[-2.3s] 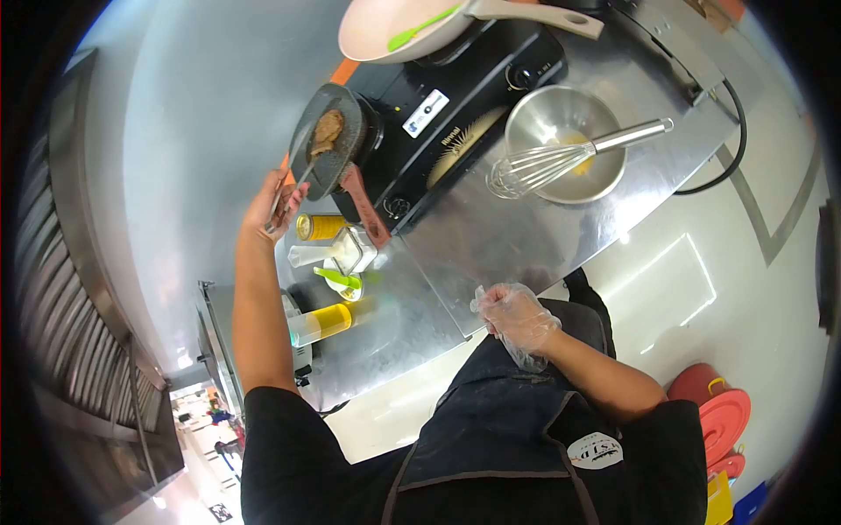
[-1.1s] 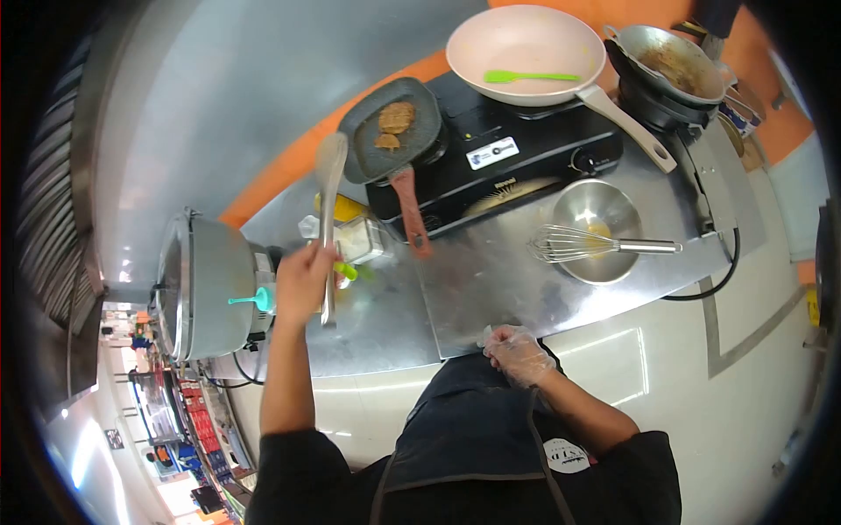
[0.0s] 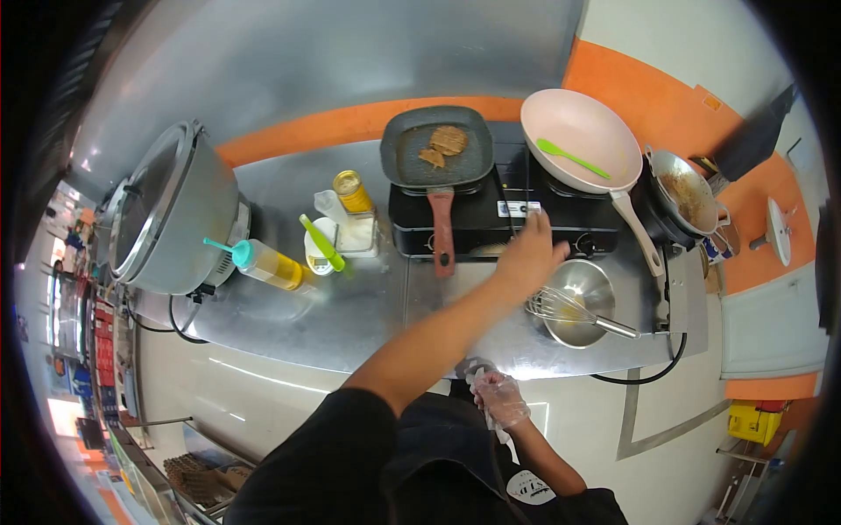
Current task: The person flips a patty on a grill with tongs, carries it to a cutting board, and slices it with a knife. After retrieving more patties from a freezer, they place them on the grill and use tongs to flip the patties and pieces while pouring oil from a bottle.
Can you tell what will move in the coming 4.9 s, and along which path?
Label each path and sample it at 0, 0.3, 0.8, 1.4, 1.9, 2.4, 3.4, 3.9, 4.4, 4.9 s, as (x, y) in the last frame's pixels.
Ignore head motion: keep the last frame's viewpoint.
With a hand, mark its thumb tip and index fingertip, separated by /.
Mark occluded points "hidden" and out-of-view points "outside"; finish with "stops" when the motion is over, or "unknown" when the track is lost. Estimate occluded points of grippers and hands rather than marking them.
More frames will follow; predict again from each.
metal tongs: (516, 197) (498, 210) (515, 186) (476, 158) (471, 141) (461, 143) (440, 148) (437, 156) (447, 144) (439, 172)
browned round patty: (448, 139) (448, 139) (448, 139) (448, 139) (448, 139) (437, 137) (383, 145) stops
sliced patty strips: (449, 135) (449, 135) (449, 135) (449, 135) (445, 133) (436, 133) (389, 143) (386, 134) (390, 127) (405, 129)
small patty piece: (431, 157) (431, 157) (431, 157) (431, 157) (431, 157) (431, 157) (431, 157) (431, 157) (431, 157) (414, 162)
left hand: (556, 247)/(534, 212) (358, 418)/(360, 400) (341, 494)/(339, 496) (347, 472)/(345, 476) (359, 381)/(363, 376) (436, 273)/(439, 270) (448, 254)/(455, 256) (401, 260)/(410, 256) stops
right hand: (479, 378)/(476, 383) (502, 280)/(508, 278) (522, 240)/(522, 213) (510, 183)/(521, 154) (506, 157)/(514, 143) (488, 163)/(504, 166) (474, 154)/(475, 161) (471, 165)/(468, 164) (483, 162)/(480, 164) (481, 190)/(481, 174)

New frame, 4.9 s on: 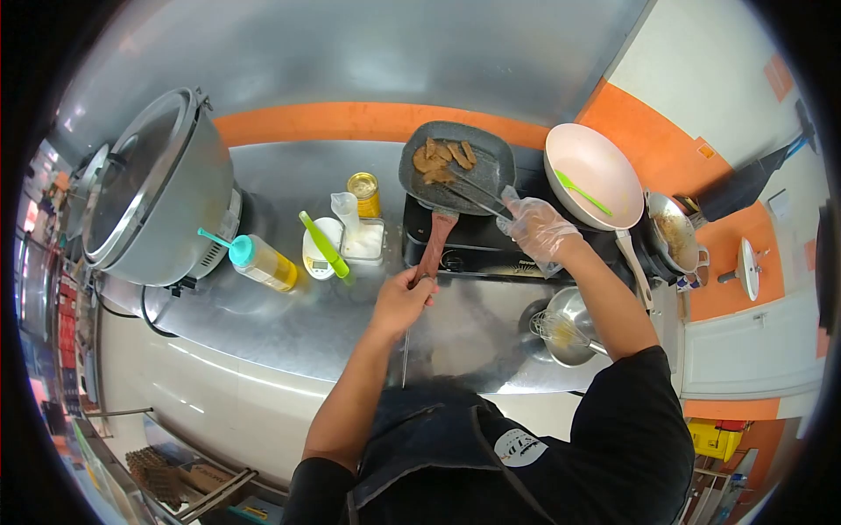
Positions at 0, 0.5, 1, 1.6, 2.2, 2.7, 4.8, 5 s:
metal tongs: (478, 196) (466, 159) (469, 174) (544, 216) hidden hidden hidden hidden
square grill pan with red handle: (456, 168) (454, 168) (452, 167) (459, 169) (403, 200) hidden hidden hidden
left hand: (430, 278)/(435, 277) (432, 279)/(436, 275) (430, 278)/(435, 279) (436, 286)/(436, 275) (253, 447)/(249, 432) (161, 442)/(159, 436) (98, 464)/(101, 465) (101, 478)/(105, 481)
right hand: (513, 218)/(511, 202) (477, 177)/(490, 167) (487, 196)/(499, 187) (540, 249)/(563, 238) (475, 265)/(495, 238) (147, 380)/(147, 373) (79, 412)/(80, 410) (88, 442)/(89, 440)

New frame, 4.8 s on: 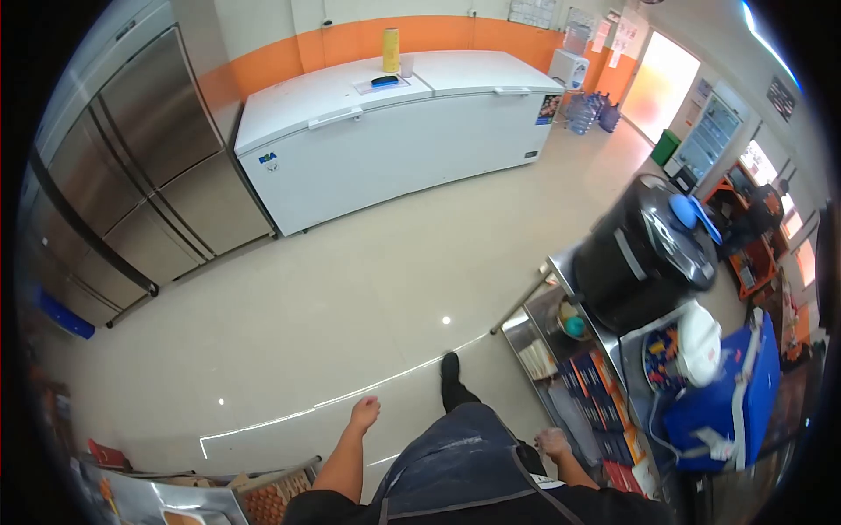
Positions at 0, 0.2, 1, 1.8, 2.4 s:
paper checklist with phone and pen: (384, 84) (384, 84) (384, 84) (429, 77) (435, 74)
clear plastic cup: (406, 66) (406, 66) (406, 66) (455, 65) (467, 72)
left hand: (378, 398)/(378, 396) (374, 325)/(368, 323) (355, 93)/(348, 92) (407, 79)/(399, 79) (396, 61)/(382, 57)
right hand: (533, 432)/(533, 434) (503, 321)/(507, 320) (411, 78)/(424, 74) (448, 69)/(453, 63) (474, 77)/(485, 72)

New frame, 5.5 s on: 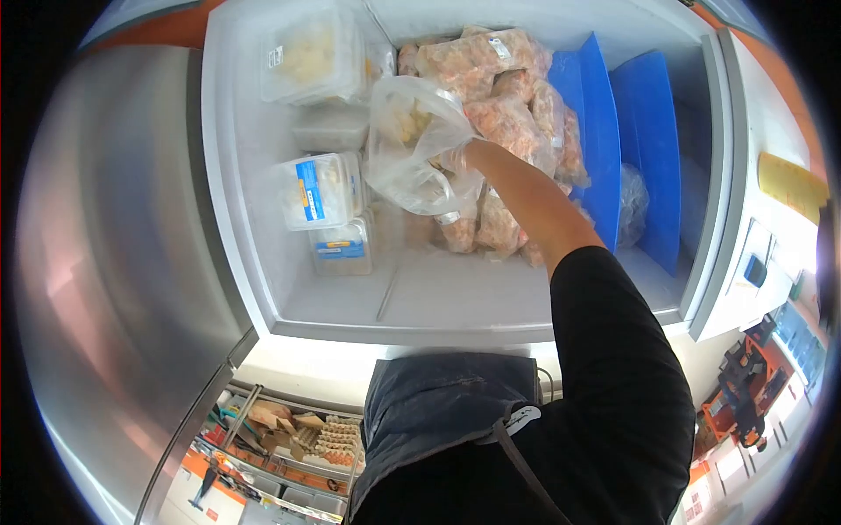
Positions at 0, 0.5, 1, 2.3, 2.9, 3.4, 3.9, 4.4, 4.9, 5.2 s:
pale round patty: hidden hidden (480, 490) outside (380, 520) (326, 497) (276, 491) (239, 483) (243, 501) (253, 503)
pale round patty: hidden hidden (481, 490) outside (381, 519) (327, 496) (276, 489) (238, 481) (242, 499) (253, 503)

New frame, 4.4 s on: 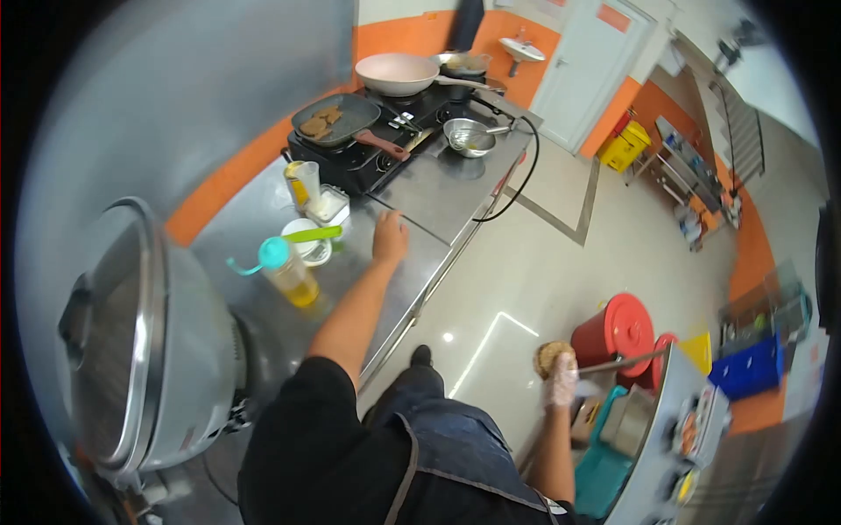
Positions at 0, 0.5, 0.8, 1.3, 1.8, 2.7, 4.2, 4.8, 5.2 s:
metal tongs: (401, 118) (401, 118) (401, 118) (401, 118) (401, 118) (401, 118) (373, 81) (363, 89) (367, 90)
sliced patty strips: (330, 114) (330, 114) (330, 114) (330, 114) (330, 114) (330, 114) (330, 114) (313, 110) (329, 109)
pale round patty: (551, 358) (433, 102) (361, 101) (332, 117) (326, 125) (333, 136) stops
pale round patty: (552, 361) (435, 107) (361, 103) (357, 107) (353, 111) (348, 117) stops
left hand: (402, 221)/(398, 209) (394, 156)/(389, 154) (393, 164)/(381, 162) (421, 247)/(406, 243) (438, 323)/(424, 324) (449, 333)/(437, 334) (502, 393)/(495, 399) stops
right hand: (562, 352)/(558, 346) (434, 105)/(435, 107) (351, 93)/(352, 96) (355, 91)/(356, 93) (333, 114)/(332, 114) (352, 111)/(347, 112) (381, 85)/(378, 90) (371, 95)/(369, 97) (391, 93)/(377, 88)

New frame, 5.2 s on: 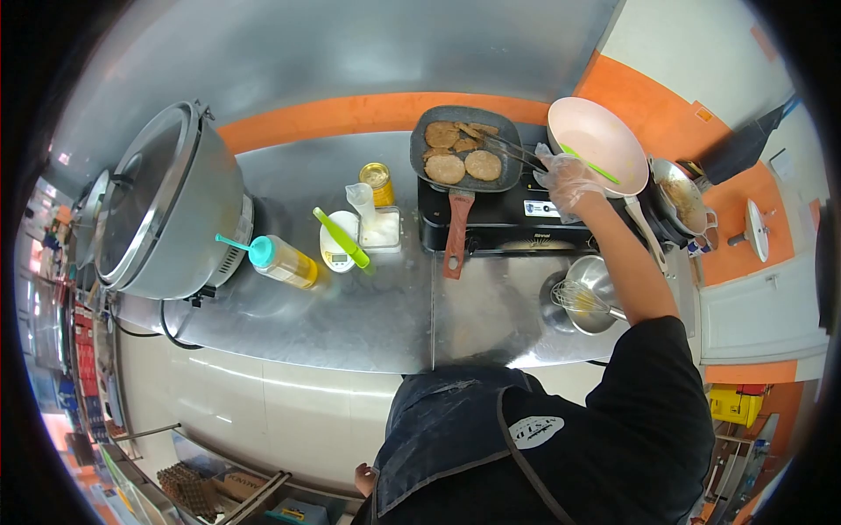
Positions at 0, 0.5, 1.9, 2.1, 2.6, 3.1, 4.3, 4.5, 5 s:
metal tongs: (515, 150) (511, 144) (516, 145) (518, 150) (481, 146) (489, 145) (478, 149) (484, 151) (476, 149)
right hand: (549, 175)/(541, 153) (530, 156)/(534, 152) (545, 168)/(541, 169) (555, 173)/(545, 163) (507, 164)/(506, 149) (519, 161)/(520, 143) (501, 159)/(497, 160) (507, 166)/(504, 166) (514, 168)/(508, 144)

